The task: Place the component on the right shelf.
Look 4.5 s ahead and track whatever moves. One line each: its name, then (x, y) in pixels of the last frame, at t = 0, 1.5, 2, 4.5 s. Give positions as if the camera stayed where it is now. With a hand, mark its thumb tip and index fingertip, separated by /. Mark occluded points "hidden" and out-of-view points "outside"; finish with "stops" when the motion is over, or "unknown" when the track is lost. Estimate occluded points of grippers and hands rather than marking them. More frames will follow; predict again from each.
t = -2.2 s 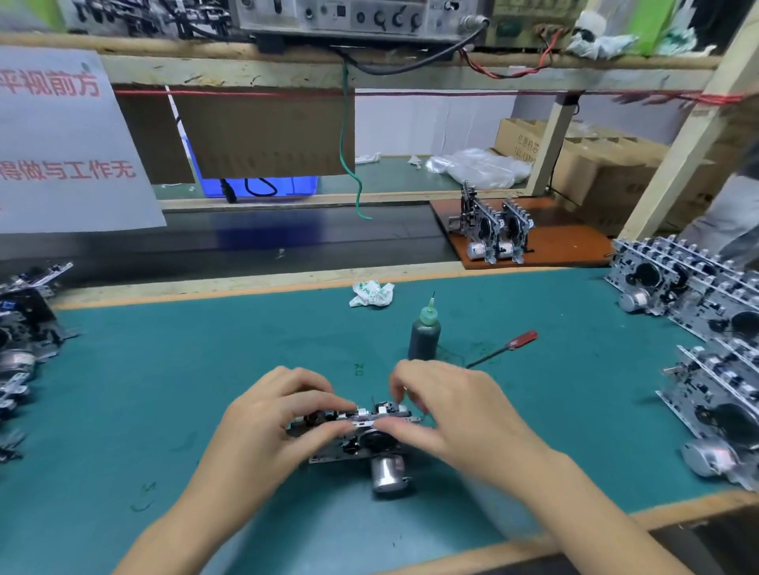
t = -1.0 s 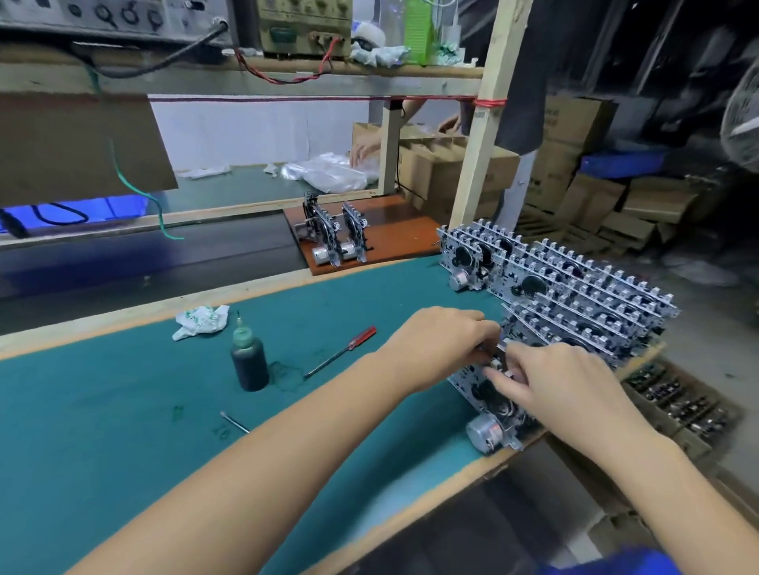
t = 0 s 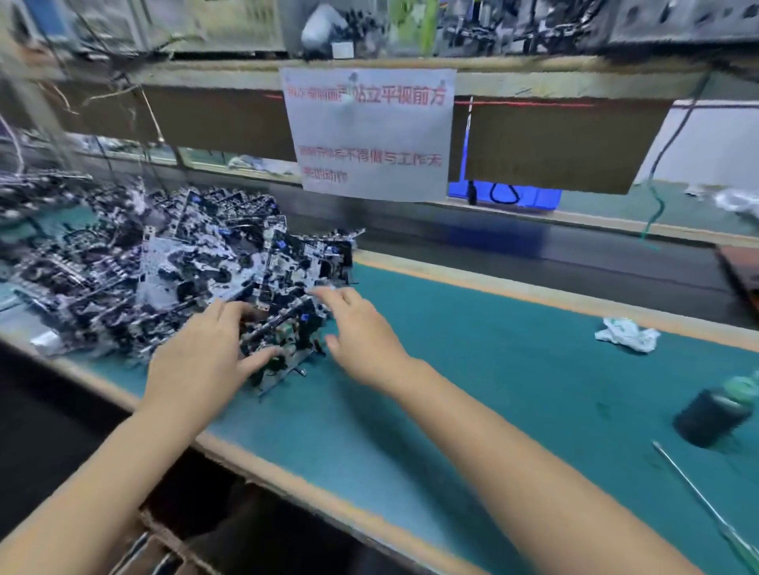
metal cassette mechanism with motor: (282, 338) (638, 472) (652, 473) (593, 411)
dark lubricant bottle with green nozzle: (714, 414) (714, 414) (721, 407) (747, 413)
green-handled screwdriver: (715, 513) outside outside outside
left hand: (277, 352)/(250, 319) (603, 524)/(611, 383) (625, 529)/(653, 396) (602, 411)/(641, 412)
right hand: (332, 330)/(310, 287) outside (669, 407)/(726, 405) (732, 385)/(715, 401)

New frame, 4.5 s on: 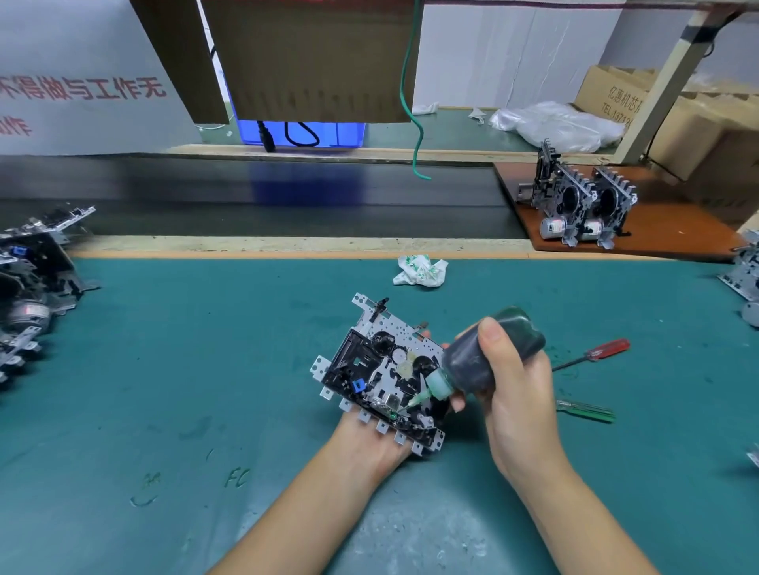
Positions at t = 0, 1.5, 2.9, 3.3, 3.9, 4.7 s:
metal cassette mechanism with motor: (382, 377) (390, 418) (370, 400) (372, 400) (380, 404) (385, 398)
dark lubricant bottle with green nozzle: (486, 354) (476, 332) stops
green-handled screwdriver: (562, 405) (562, 405) (455, 419) (455, 430) (490, 448) (524, 437)
left hand: (392, 372)/(422, 363) (364, 349)/(380, 360) (331, 332)/(413, 374) (334, 332)/(415, 376) (342, 335)/(416, 376) (317, 330)/(420, 370)
right hand: (477, 323)/(464, 346) (400, 491)/(402, 393) (408, 407)/(443, 456) (409, 398)/(457, 449) (408, 406)/(476, 448) (461, 365)/(483, 408)

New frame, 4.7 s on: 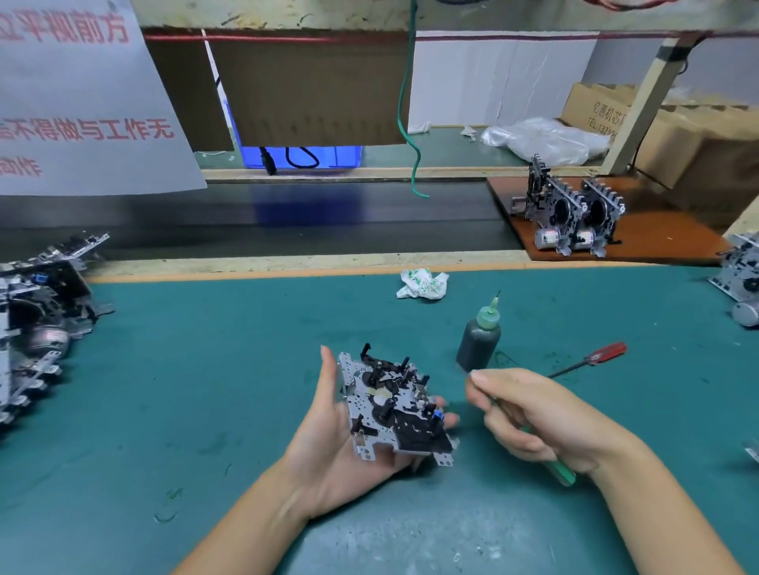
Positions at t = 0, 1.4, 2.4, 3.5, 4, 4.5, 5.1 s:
metal cassette mechanism with motor: (395, 407) (435, 448) (431, 447) (439, 457) (427, 456) (409, 440) (435, 436)
green-handled screwdriver: (530, 439) (588, 466) stops
left hand: (328, 343)/(427, 380) (442, 532)/(363, 481) (403, 505)/(350, 500) (441, 559)/(362, 520) (379, 445)/(357, 503) (346, 381)/(324, 441) (442, 405)/(456, 399)
right hand: (467, 372)/(489, 412) (466, 494)/(516, 477) (463, 523)/(515, 500) (466, 503)/(524, 493) (488, 453)/(513, 491) (462, 403)/(511, 435) (427, 445)/(435, 414)

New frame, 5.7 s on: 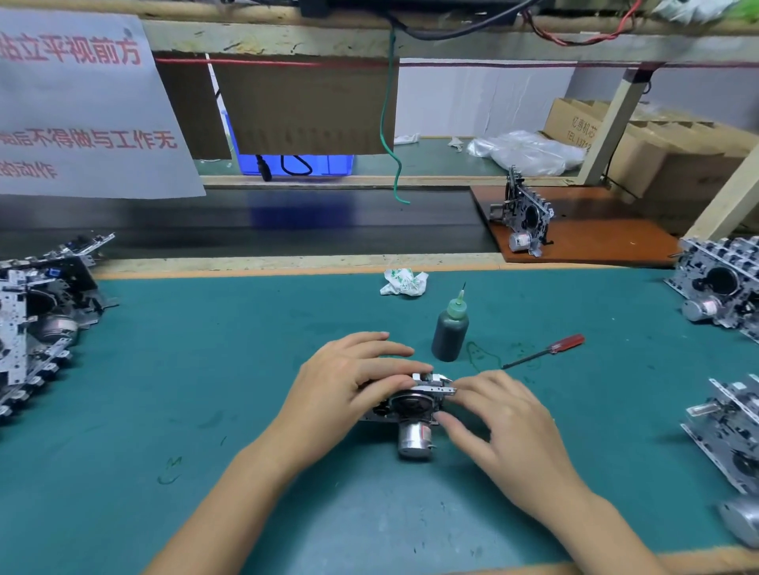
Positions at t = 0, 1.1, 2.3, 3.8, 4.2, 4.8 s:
metal cassette mechanism with motor: (409, 405) (410, 406) (639, 457) (652, 441) stops
left hand: (410, 373)/(434, 362) (411, 370)/(434, 368) (642, 383)/(640, 376) (280, 390)/(283, 392) outside outside
right hand: (432, 417)/(440, 413) (430, 413)/(445, 409) (671, 428)/(733, 472) (287, 395)/(312, 398) (34, 375)/(26, 361) (17, 342)/outside

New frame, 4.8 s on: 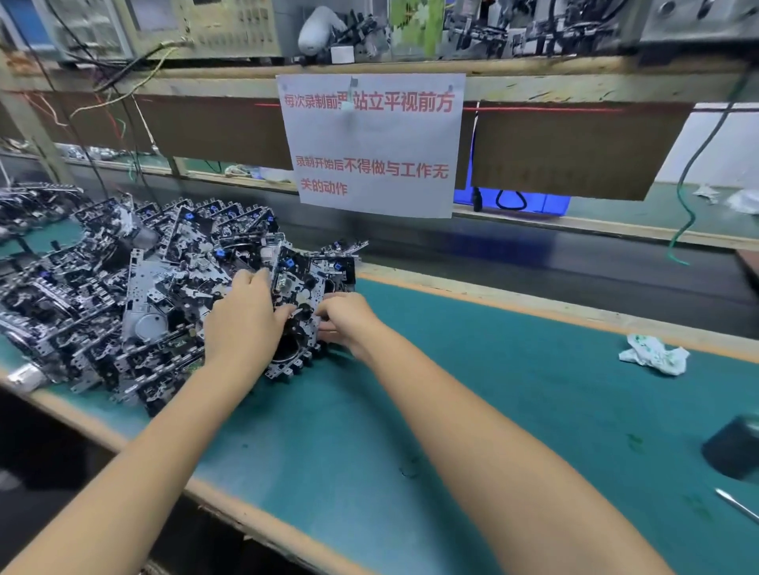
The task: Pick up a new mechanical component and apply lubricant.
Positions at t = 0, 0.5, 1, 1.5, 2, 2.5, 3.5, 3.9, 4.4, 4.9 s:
metal cassette mechanism with motor: (296, 294) (458, 352) (625, 483) (636, 523) (643, 534) (651, 536) (642, 511) (624, 508) stops
dark lubricant bottle with green nozzle: (735, 447) (735, 447) (735, 447) (735, 447) (735, 447) (735, 447) outside outside (712, 522) (712, 526)
left hand: (289, 300)/(262, 271) (466, 396)/(477, 336) (648, 527)/(670, 526) outside/(631, 439) outside/(630, 440) outside/(654, 448) outside/(626, 433) outside/(622, 444) outside/(619, 427) outside/(616, 430)
right hand: (318, 317)/(311, 306) (470, 378)/(459, 356) (722, 477)/(686, 472) (741, 526)/(738, 572) (734, 538)/outside (730, 536)/outside outside outside (730, 483)/(690, 506) (723, 489)/(706, 517)

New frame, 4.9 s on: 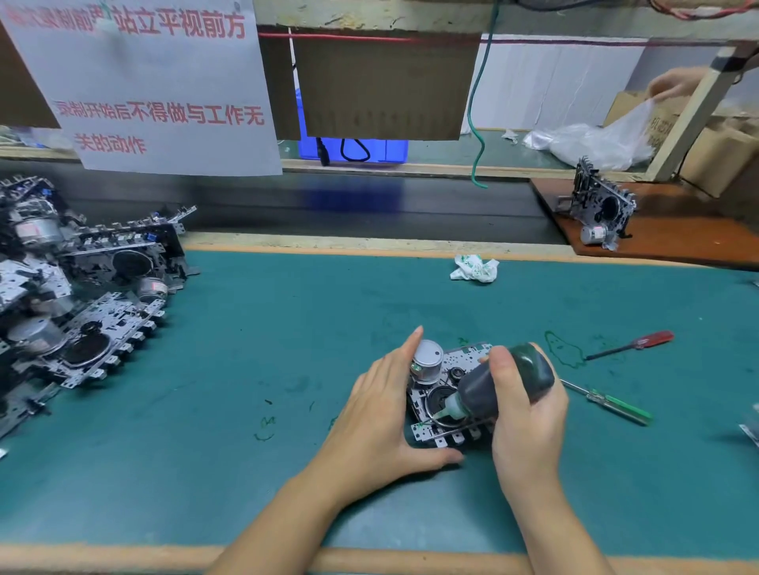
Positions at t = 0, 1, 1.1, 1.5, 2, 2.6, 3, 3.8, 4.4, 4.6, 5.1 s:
metal cassette mechanism with motor: (452, 397) (452, 395) (453, 395) (452, 397) (454, 396) (458, 402) (459, 402) (460, 391) (430, 357) (426, 358) (433, 358)
dark lubricant bottle with green nozzle: (498, 384) (499, 385) (499, 386) (504, 386) (527, 390) (585, 378) (580, 379) (628, 342) (522, 348) stops
left hand: (464, 459)/(432, 332) (467, 457)/(428, 329) (467, 457)/(429, 330) (467, 456)/(427, 327) (463, 455)/(426, 327) (443, 460)/(426, 333) (444, 452)/(436, 341) (434, 347)/(433, 325) (421, 348)/(508, 300) (441, 348)/(478, 351) (477, 353)/(484, 350)
right hand: (500, 352)/(496, 379) (500, 358)/(491, 378) (498, 358)/(491, 379) (501, 356)/(490, 376) (533, 361)/(510, 364) (628, 348)/(589, 352) (618, 346)/(585, 359) (673, 316)/(635, 321) (533, 315)/(522, 321) (524, 317)/(518, 323) (528, 320)/(513, 326)

